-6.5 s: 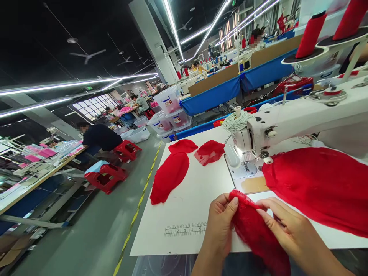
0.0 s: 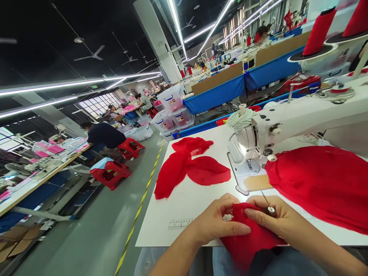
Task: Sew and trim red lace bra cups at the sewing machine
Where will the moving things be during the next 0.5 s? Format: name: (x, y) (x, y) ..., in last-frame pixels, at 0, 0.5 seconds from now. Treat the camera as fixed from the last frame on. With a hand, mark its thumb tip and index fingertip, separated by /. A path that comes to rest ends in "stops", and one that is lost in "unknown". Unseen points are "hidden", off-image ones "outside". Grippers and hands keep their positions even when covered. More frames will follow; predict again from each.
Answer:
red lace-trimmed cup piece: (247, 236) (247, 228)
sewing awl: (270, 209) (287, 198)
left hand: (250, 228)/(244, 214) (251, 248)/(251, 229)
right hand: (246, 211)/(247, 221) (258, 194)/(265, 208)

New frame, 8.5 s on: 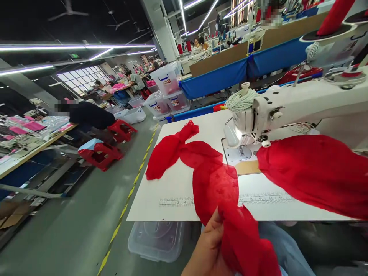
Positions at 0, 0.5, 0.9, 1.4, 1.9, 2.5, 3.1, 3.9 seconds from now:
red lace-trimmed cup piece: (246, 242) (248, 225) (237, 228) (199, 216) (193, 221) (174, 221) (180, 204) (178, 201)
left hand: (233, 221)/(234, 203) (235, 236)/(229, 214) (224, 217)/(230, 223) (183, 196)/(186, 187) (180, 224)/(183, 212) (167, 206)/(168, 197) (155, 194)/(156, 182) (155, 195)/(155, 181)

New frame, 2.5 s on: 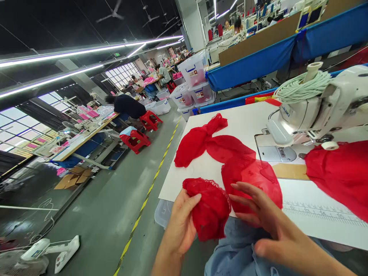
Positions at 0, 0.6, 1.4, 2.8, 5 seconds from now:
red lace-trimmed cup piece: (208, 207) (213, 192) (209, 189) (256, 199) (250, 174)
left hand: (202, 192)/(201, 184) (188, 179)/(189, 169) (186, 179)/(186, 167) (236, 223)/(237, 198) (215, 115)/(212, 112)
right hand: (243, 233)/(235, 185) (248, 175)/(241, 178) (256, 182)/(243, 178) (274, 167)/(267, 167) (255, 185)/(242, 184)

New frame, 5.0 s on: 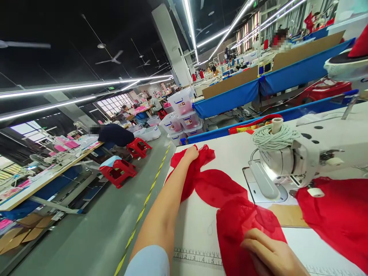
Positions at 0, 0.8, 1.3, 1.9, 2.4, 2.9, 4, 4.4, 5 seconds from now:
red lace bra cup: (220, 187) (220, 187) (220, 187) (220, 187) (229, 186) (249, 223) outside outside outside
red lace-trimmed cup piece: (247, 230) outside (201, 253) (197, 244) stops
large stack of red fabric panels: (339, 215) (339, 215) (339, 215) (339, 215) (339, 215) outside outside stops
left hand: (203, 149)/(199, 147) (211, 238)/(210, 230) (200, 218)/(204, 198) (204, 153)/(199, 149) (223, 184)/(224, 180) (247, 213)/(242, 220) (286, 247)/(276, 236) (286, 246)/(272, 252) (278, 235)/(275, 244)
right hand: (256, 250)/(241, 251) (332, 273)/(309, 256) (306, 245)/(289, 227) (280, 247)/(274, 256) (293, 253)/(277, 254) (340, 198)/(321, 193) outside/(302, 235) (331, 255)/(307, 225) (318, 248)/(310, 247)

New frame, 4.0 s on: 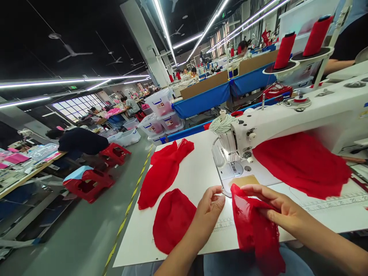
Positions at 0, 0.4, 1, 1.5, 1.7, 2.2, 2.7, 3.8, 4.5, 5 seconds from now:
red lace bra cup: (256, 226) (239, 225) (241, 224) (243, 218) (241, 221) (236, 219) (237, 216) (238, 209) (253, 226) (245, 229)
left hand: (228, 197)/(227, 196) (229, 197)/(223, 206) (226, 193)/(226, 201) (222, 190)/(223, 191) (215, 186)/(217, 186) (227, 218)/(226, 203) (222, 194)/(216, 197) (212, 191)/(217, 190) (242, 202)/(240, 212) (242, 204)/(244, 207)
right hand: (256, 208)/(241, 190) (253, 196)/(247, 185) (246, 193)/(247, 197) (248, 185)/(247, 188) (250, 182)/(249, 175) (253, 221)/(253, 227) (261, 210)/(255, 206) (266, 203)/(272, 208) (251, 194)/(247, 186) (250, 192)/(245, 187)

